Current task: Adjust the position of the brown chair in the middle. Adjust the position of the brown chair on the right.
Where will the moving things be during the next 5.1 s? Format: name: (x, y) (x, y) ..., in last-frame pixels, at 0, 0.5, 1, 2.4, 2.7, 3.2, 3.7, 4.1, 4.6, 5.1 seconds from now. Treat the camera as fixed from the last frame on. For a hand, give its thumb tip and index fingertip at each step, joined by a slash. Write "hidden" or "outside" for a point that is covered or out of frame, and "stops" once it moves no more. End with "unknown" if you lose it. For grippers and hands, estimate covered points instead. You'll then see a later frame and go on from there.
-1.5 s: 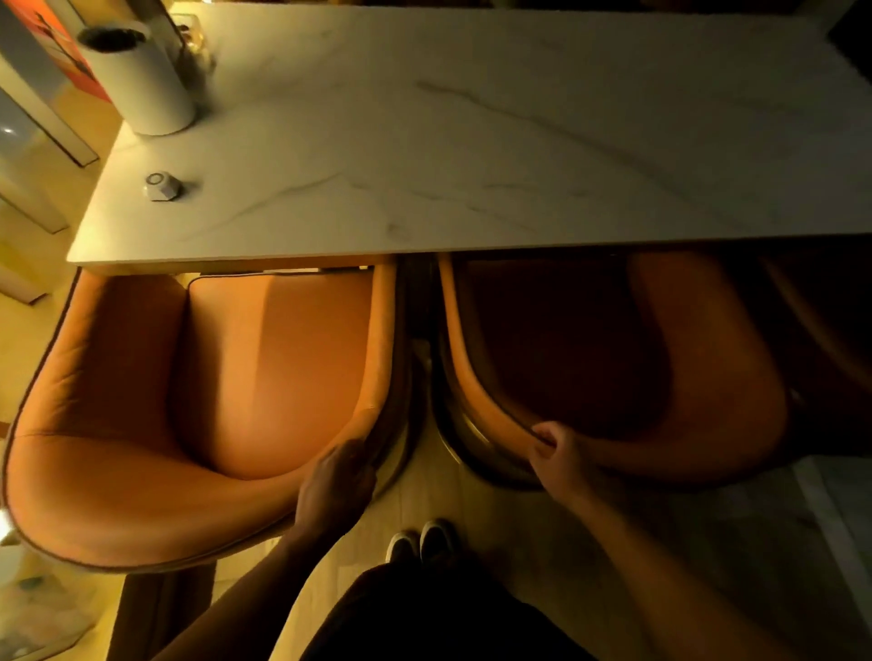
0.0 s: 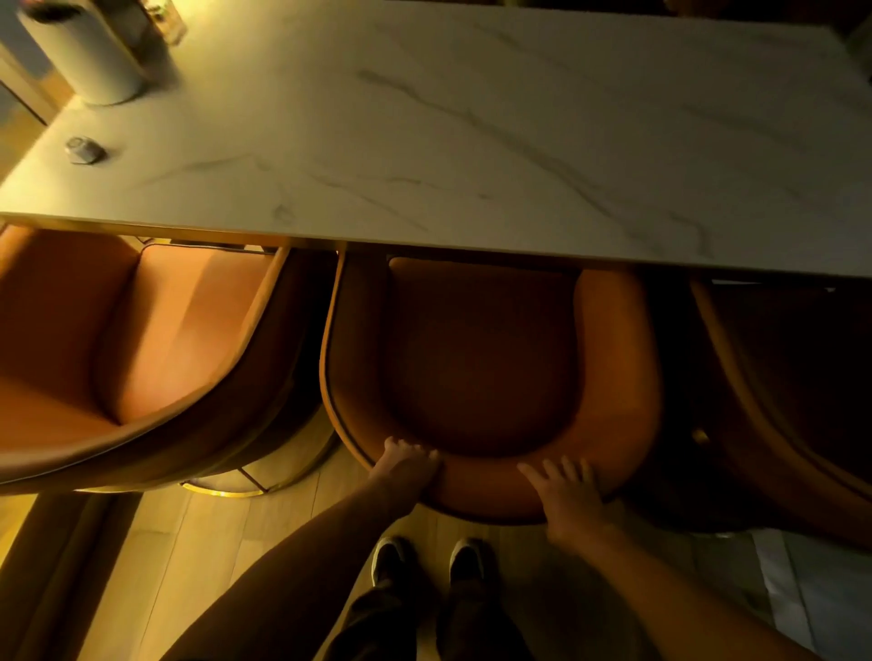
brown leather armchair: (488, 388) (477, 393) (458, 411) (455, 393) (455, 390) (431, 382) stops
brown leather armchair: (790, 402) (790, 402) (790, 402) (790, 402) (790, 402) (790, 402) (790, 402) (790, 402) (790, 402) (791, 421)
left hand: (412, 479)/(427, 453) (400, 479)/(413, 459) (373, 503)/(386, 483) (378, 480)/(399, 448) (375, 492)/(400, 446) (464, 523)/(463, 444) (633, 497)/(615, 443) (723, 491)/(704, 446) (844, 512)/(826, 466) outside
right hand: (550, 516)/(520, 453) (529, 521)/(505, 462) (506, 554)/(464, 496) (511, 519)/(473, 456) (512, 512)/(481, 453) (538, 530)/(550, 468) (727, 520)/(745, 463) (803, 533)/(818, 476) outside outside

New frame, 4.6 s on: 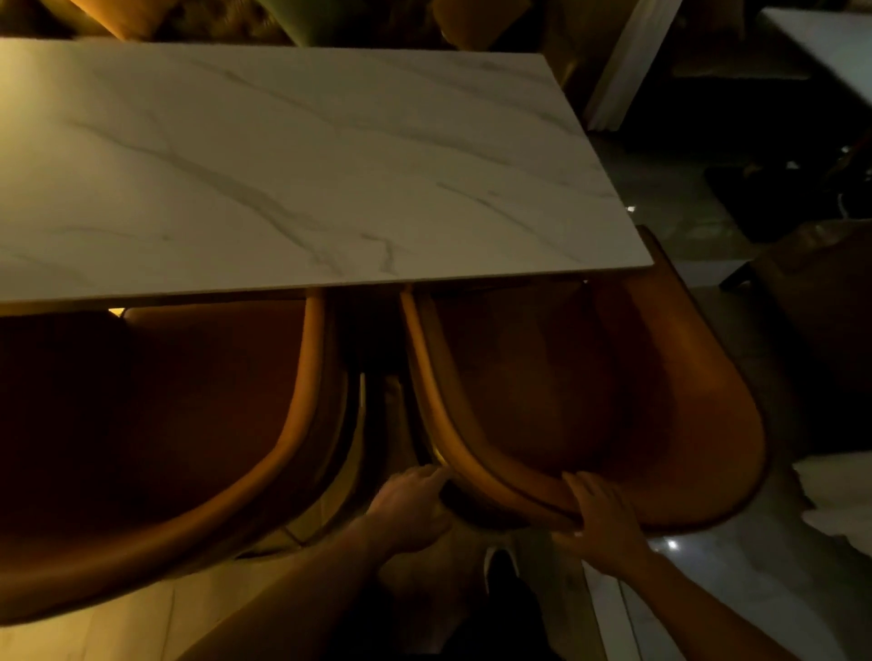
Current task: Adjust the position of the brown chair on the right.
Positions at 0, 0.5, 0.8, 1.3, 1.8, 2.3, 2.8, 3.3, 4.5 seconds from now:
brown leather armchair: (572, 402) (585, 399) (585, 406) (575, 410) (565, 415) (550, 422) (546, 419) (542, 424) (512, 425)
left hand: (449, 510)/(454, 464) (572, 537)/(565, 479) (571, 540)/(569, 479) unknown
right hand: (550, 527)/(565, 467) (691, 535)/(662, 469) (712, 524)/(677, 470) unknown

